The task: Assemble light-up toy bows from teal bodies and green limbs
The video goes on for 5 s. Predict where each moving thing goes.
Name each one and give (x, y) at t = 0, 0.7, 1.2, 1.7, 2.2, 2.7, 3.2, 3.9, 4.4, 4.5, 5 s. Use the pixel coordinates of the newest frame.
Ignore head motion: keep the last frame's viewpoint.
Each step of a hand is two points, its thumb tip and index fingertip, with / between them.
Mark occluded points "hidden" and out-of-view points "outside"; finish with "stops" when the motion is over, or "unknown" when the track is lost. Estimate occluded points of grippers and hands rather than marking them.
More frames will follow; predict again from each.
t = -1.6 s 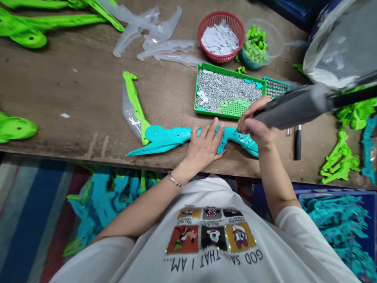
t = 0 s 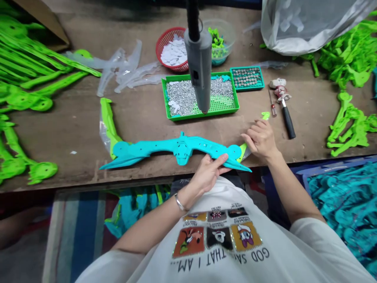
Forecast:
teal toy bow with green limbs: (183, 147) (198, 145) (190, 146) (188, 147) (195, 140) (200, 140) (203, 134) (192, 126) (190, 131) (188, 135) (175, 135)
left hand: (228, 153)/(225, 153) (201, 168)/(205, 169) (132, 167)/(151, 162) (139, 166)/(154, 160) (141, 153)/(156, 151) (179, 151)/(177, 134) (172, 141)/(173, 129) (121, 139)/(121, 125) (134, 146)/(125, 134) (144, 150)/(136, 130) (140, 140)/(126, 126)
right hand: (241, 134)/(247, 140) (232, 129)/(231, 129) (173, 154)/(157, 146) (95, 163)/(105, 157) (143, 155)/(137, 148) (224, 137)/(222, 127) (246, 144)/(244, 132) (251, 131)/(251, 122) (245, 143)/(244, 138) (239, 149)/(238, 146) (245, 142)/(261, 126)

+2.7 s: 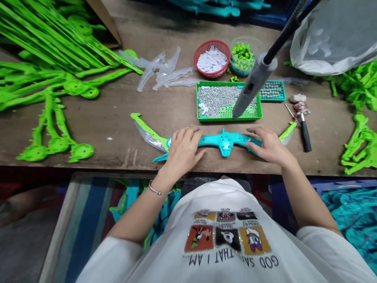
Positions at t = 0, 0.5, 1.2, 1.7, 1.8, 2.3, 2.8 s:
teal toy bow with green limbs: (225, 141) (229, 137) (226, 128) (221, 132) (216, 136) (204, 134) (197, 139)
left hand: (206, 150)/(206, 134) (201, 140)/(201, 129) (166, 132)/(166, 119) (171, 140)/(164, 128) (175, 144)/(172, 125) (170, 134)/(160, 121) (222, 150)/(228, 134)
right hand: (247, 142)/(246, 132) (268, 151)/(268, 139) (276, 139)/(279, 131) (267, 150)/(270, 145) (259, 154)/(261, 152) (267, 149)/(283, 136) (259, 155)/(267, 148)

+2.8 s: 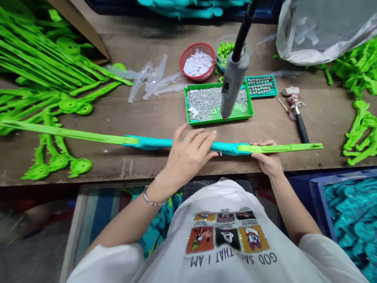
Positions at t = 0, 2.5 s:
teal toy bow with green limbs: (187, 145) (207, 179)
hammer with cloth-wrapped head: (298, 114) (335, 115)
left hand: (213, 153)/(217, 137) (196, 190)/(188, 185)
right hand: (253, 155)/(262, 147) (327, 131)/(334, 124)

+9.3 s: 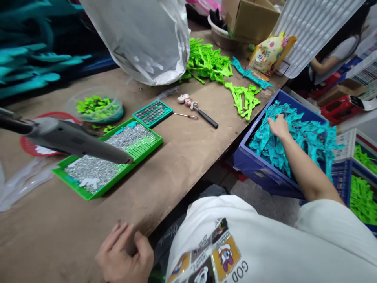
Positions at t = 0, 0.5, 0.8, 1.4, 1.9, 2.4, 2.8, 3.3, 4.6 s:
teal bow body half with wires: hidden hidden hidden (225, 135) (156, 175) (149, 174) (153, 175) (153, 175) (151, 178)
left hand: (145, 237)/(134, 223) (136, 239)/(136, 229) (150, 219)/(153, 209) (212, 176)/(199, 156) (134, 224)/(138, 207) (138, 208)/(120, 198) (139, 201)/(130, 192) (138, 201)/(131, 191) (139, 206)/(127, 195)
right hand: (269, 119)/(277, 116) (268, 107)/(275, 100) unknown

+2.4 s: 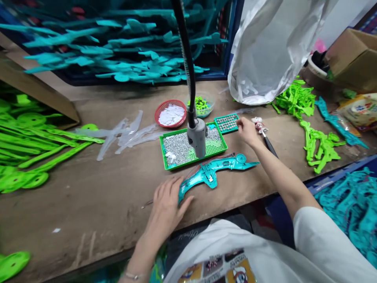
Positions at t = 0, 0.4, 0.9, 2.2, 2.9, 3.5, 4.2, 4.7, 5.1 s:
right hand: (241, 127)/(235, 124) (239, 125)/(234, 125) (238, 127)/(234, 126) (229, 164)/(225, 164) (234, 152)/(228, 149) (234, 129)/(229, 129) (228, 167)/(224, 166) (225, 168)/(222, 170) (226, 181)/(215, 173)

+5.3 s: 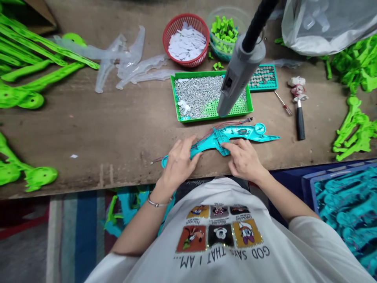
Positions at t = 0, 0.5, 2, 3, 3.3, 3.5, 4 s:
small red-handled screwdriver: (283, 103) (283, 103) (283, 103) (266, 128) (243, 136) (240, 136) (237, 136)
left hand: (200, 151)/(198, 136) (200, 152)/(199, 136) (200, 153)/(201, 137) (228, 158)/(225, 147) (228, 157)/(223, 146) (228, 157)/(224, 146) (227, 157)/(226, 149)
right hand: (232, 159)/(221, 145) (230, 159)/(225, 151) (232, 154)/(231, 155) (259, 133)/(260, 127) (241, 142)/(240, 140) (239, 141)/(236, 141) (235, 140)/(236, 141)

